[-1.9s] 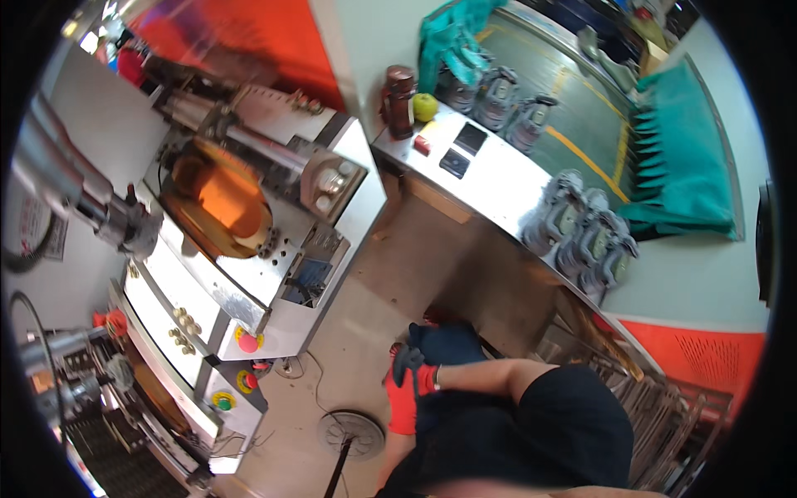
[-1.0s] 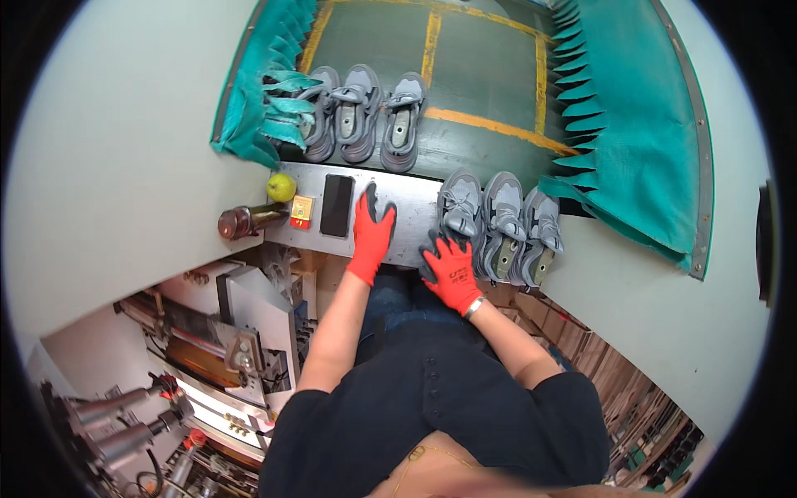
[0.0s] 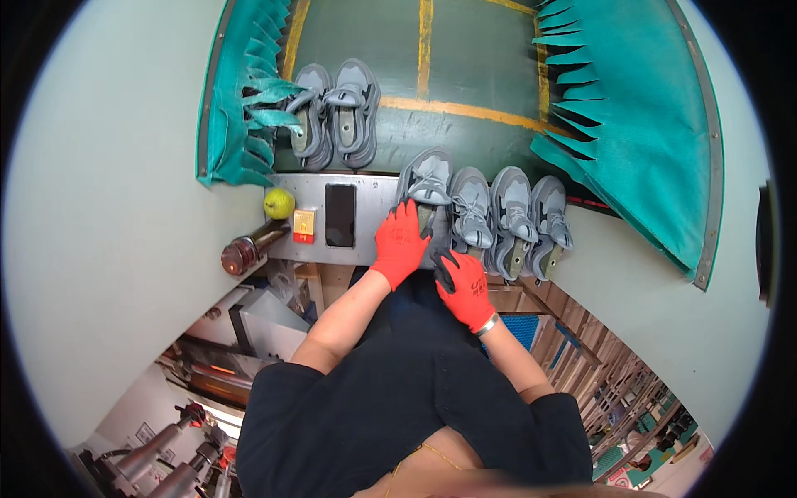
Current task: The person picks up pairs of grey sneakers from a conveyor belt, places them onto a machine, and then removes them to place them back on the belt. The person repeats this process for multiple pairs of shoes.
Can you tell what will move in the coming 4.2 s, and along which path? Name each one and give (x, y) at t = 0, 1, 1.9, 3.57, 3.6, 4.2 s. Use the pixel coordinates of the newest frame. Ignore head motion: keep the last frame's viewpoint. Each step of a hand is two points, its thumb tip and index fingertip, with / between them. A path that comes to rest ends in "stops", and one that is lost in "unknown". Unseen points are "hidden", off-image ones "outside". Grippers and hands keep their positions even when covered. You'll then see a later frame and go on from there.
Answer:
grey sneaker: (423, 199) (417, 224) (415, 223) (311, 485) (308, 482) (267, 456)
left hand: (426, 236)/(408, 204) (405, 238)/(394, 232) (419, 277)/(407, 244) (320, 497)/(311, 495) (315, 494)/(307, 494) (266, 453)/(258, 462)
right hand: (439, 279)/(441, 256) (427, 226)/(436, 211) (435, 260)/(420, 232) (334, 473)/(318, 466) (334, 471)/(318, 464) (352, 448)/(341, 429)

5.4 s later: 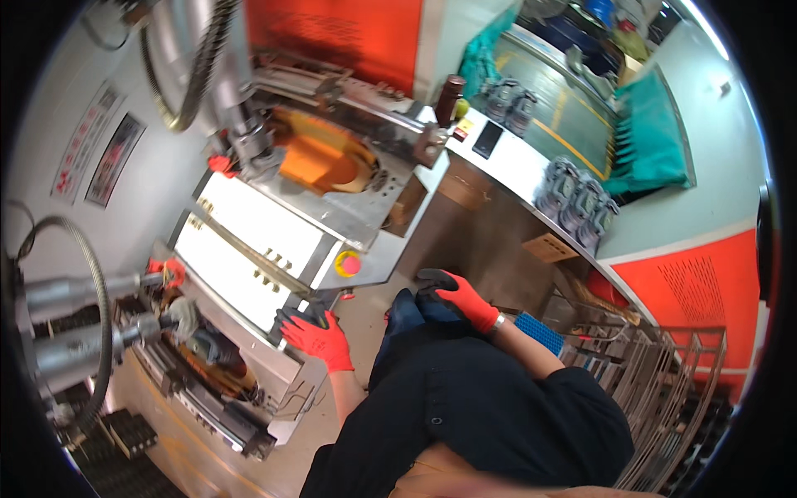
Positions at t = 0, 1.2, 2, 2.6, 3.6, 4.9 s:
grey sneaker: (521, 112) (521, 112) (533, 110) (532, 160) (538, 151) (416, 111)
left hand: (323, 314)/(290, 312) (516, 153)/(512, 134) (514, 125)/(506, 121) (517, 169)/(514, 162) (542, 193)/(540, 189) (442, 220)/(435, 204)
right hand: (435, 293)/(423, 276) (551, 136)/(566, 124) (533, 120)/(543, 112) (534, 169)/(544, 160) (542, 179)/(537, 161) (456, 107)/(432, 75)

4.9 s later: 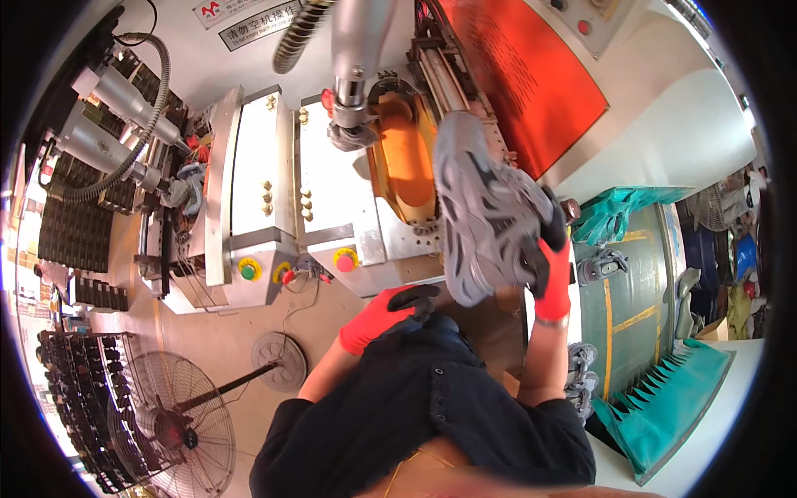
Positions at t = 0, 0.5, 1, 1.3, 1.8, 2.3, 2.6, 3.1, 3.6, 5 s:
grey sneaker: (189, 193) (189, 193) (189, 193) (189, 193) (189, 193) (189, 193) (189, 193) (217, 199) (184, 239) (596, 363)
grey sneaker: (488, 212) (410, 159) (399, 150) (400, 157) (394, 132) (394, 132) (394, 132) (394, 132) (394, 132) hidden
left hand: (421, 310)/(435, 292) (338, 293)/(348, 276) (343, 274)/(350, 259) (346, 262)/(348, 250) (338, 273)/(341, 261) (302, 286)/(306, 271) (239, 267)/(242, 253) (228, 203)/(208, 195) (175, 243)/(179, 237) (547, 361)/(545, 322)
right hand: (526, 241)/(541, 193) (411, 141)/(421, 119) (396, 154)/(414, 129) (401, 200)/(422, 173) (475, 302)/(470, 288) (421, 308)/(403, 300) (338, 313)/(326, 303) (297, 337)/(295, 317) (274, 324)/(271, 303) (578, 384)/(603, 377)

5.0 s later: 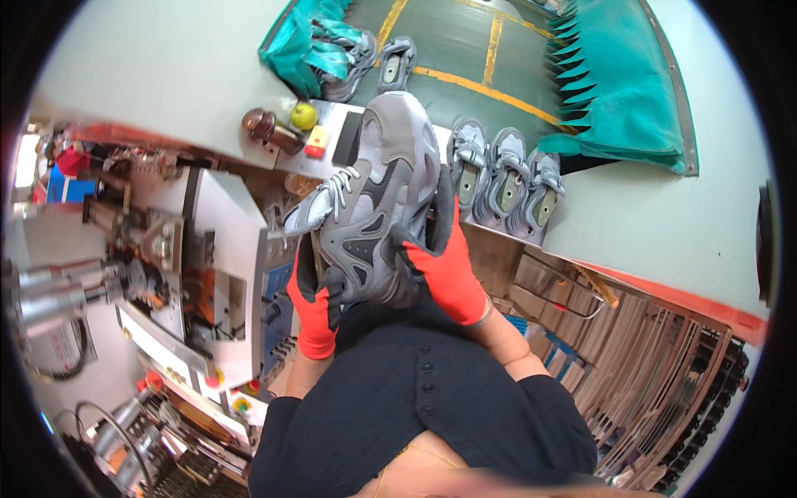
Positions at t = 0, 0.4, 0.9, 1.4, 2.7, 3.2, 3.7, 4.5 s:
grey sneaker: (374, 199) (396, 94) (406, 144) (423, 124) (509, 85) (517, 95) stops
grey sneaker: (396, 66) (396, 66) (396, 66) (396, 66) (407, 71) (451, 133) (445, 148) (234, 433)
grey sneaker: (464, 166) (464, 166) (464, 169) (465, 142) (545, 103) stops
left hand: (335, 269)/(311, 234) (374, 183)/(342, 131) (385, 166)/(371, 145) (418, 137)/(403, 121) (414, 92)/(391, 76) (441, 179)/(425, 143) (436, 178)/(425, 142) (264, 436)/(237, 429)
right hand: (397, 235)/(439, 170) (415, 137)/(443, 104) (453, 195)/(491, 176) (484, 147)/(492, 137) (503, 107)/(530, 100) (455, 176)/(460, 145) (463, 197)/(467, 184) (294, 351)/(277, 328)

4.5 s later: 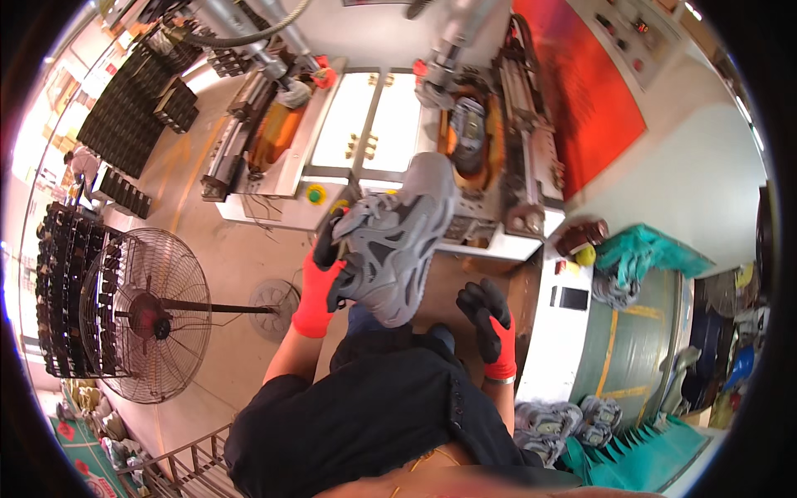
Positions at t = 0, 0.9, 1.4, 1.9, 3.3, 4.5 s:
grey sneaker: (468, 134) (468, 134) (468, 134) (468, 134) (446, 275) (600, 352)
grey sneaker: (392, 243) (282, 116) (278, 105) (283, 101) stops
left hand: (348, 259)/(340, 216) (293, 128)/(280, 112) (297, 131)/(277, 116) (347, 215)/(334, 188) (424, 258)/(444, 245) (593, 330)/(593, 349)
right hand: (487, 313)/(484, 283) (375, 233)/(387, 224) (374, 217)/(383, 207) (453, 180)/(464, 164) (468, 322)/(486, 298) (598, 409)/(612, 387)

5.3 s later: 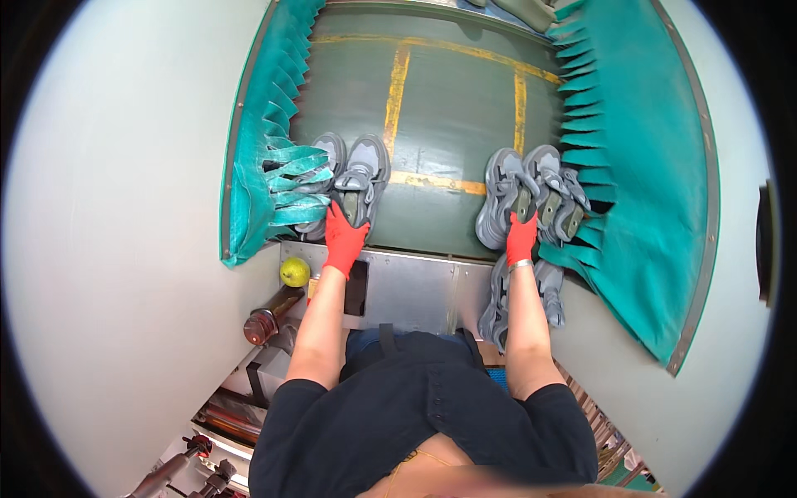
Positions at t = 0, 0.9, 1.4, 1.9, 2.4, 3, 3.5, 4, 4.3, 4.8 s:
grey sneaker: (359, 187) (443, 283) (443, 286) (442, 293) (352, 426) (236, 447) (225, 428) (225, 461) stops
left hand: (366, 224)/(329, 200) (443, 312)/(427, 283) (435, 298)/(433, 272) (407, 358)/(394, 338) (368, 415)/(348, 400) (313, 484)/(299, 473) (305, 474)/(296, 467) (303, 480)/(291, 473) (282, 490)/(278, 496) (275, 496)/(270, 494)
right hand: (508, 213)/(527, 202) (451, 303)/(457, 288) (447, 322)/(465, 294) (454, 299)/(472, 268) (408, 401)/(392, 370) (223, 421)/(204, 411) (227, 411)/(208, 396) (290, 457)/(268, 451) (311, 480)/(289, 478) outside/(309, 496)

